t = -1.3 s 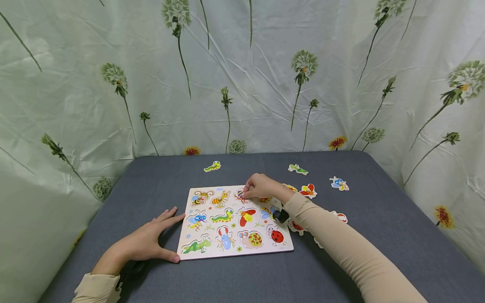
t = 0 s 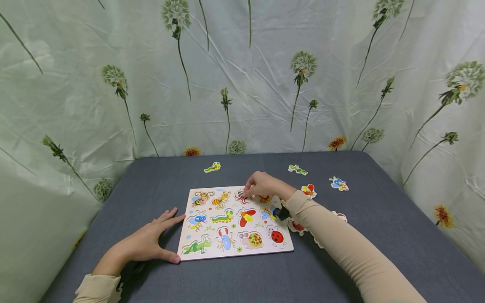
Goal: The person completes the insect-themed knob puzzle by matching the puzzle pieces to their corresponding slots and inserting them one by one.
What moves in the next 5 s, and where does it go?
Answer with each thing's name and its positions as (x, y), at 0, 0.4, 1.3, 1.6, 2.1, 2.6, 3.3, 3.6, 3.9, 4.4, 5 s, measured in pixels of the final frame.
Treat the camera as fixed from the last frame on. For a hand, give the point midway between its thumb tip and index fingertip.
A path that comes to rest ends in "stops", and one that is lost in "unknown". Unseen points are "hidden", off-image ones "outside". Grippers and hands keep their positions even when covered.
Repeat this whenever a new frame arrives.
red and yellow bug puzzle piece: (289, 190) (289, 190) (289, 190) (287, 191) (287, 186) (288, 185) (288, 185) (288, 185) (288, 185) (287, 185) (280, 186)
right hand: (243, 196) (252, 188) (282, 191) (283, 190) (285, 186) (287, 185) (287, 185) (287, 184) (288, 184) (287, 183) (281, 185)

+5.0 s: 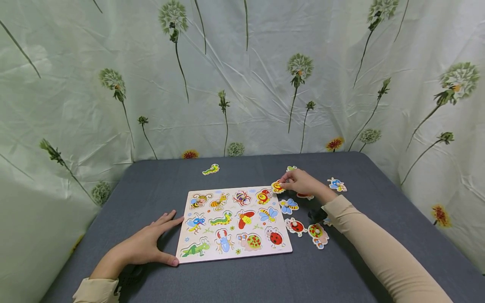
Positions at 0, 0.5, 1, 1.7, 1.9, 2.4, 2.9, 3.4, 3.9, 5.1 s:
red and yellow bug puzzle piece: (278, 187) (270, 192) (265, 195) stops
right hand: (279, 186) (270, 191) (265, 195) (262, 196) (262, 196) (262, 197) (262, 197) (262, 197) (267, 194) (305, 179)

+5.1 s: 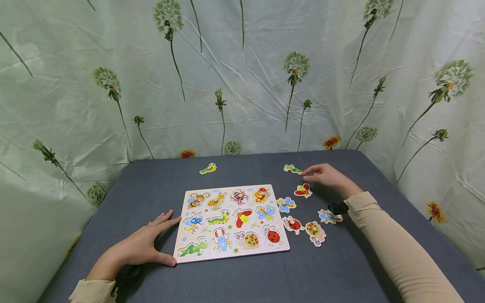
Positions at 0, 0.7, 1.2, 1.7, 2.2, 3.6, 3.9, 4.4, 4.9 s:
blue dragonfly puzzle piece: (334, 183) (334, 183) (333, 182) (332, 183) (332, 183) (317, 178) (310, 178) (296, 178) (282, 179)
right hand: (302, 178) (324, 178) (332, 181) (333, 182) (334, 183) (316, 178) (310, 177) (296, 178) (282, 179)

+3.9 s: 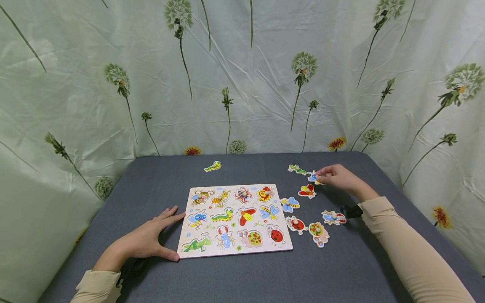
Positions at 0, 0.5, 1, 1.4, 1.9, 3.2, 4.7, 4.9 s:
blue dragonfly puzzle piece: (315, 178) (302, 178) (287, 178) (277, 180) (264, 182) (232, 193) (204, 209) (201, 213)
right hand: (315, 178) (301, 178) (287, 179) (277, 181) (263, 184) (230, 194) (200, 212) (197, 214)

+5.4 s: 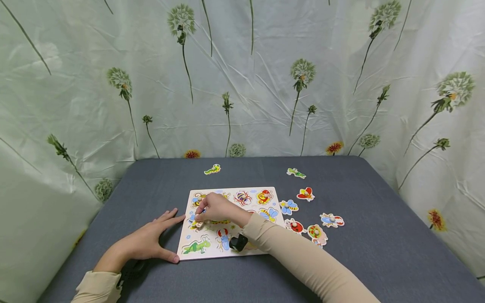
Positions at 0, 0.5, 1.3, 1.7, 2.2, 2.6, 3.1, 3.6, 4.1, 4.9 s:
right hand: (192, 221) (191, 224) (192, 226) (193, 225) (193, 225) (194, 225) (195, 217) (204, 189) (209, 179) (210, 173)

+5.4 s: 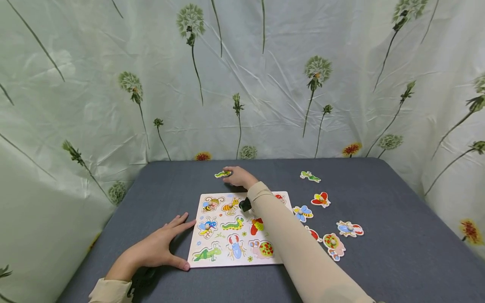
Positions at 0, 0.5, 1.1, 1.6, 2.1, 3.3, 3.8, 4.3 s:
green caterpillar puzzle piece: (223, 174) (222, 176) (222, 180) (223, 181) (227, 180) (237, 187) (239, 193) (237, 202)
right hand: (220, 175) (220, 178) (221, 181) (222, 182) (226, 181) (236, 187) (238, 193) (236, 203)

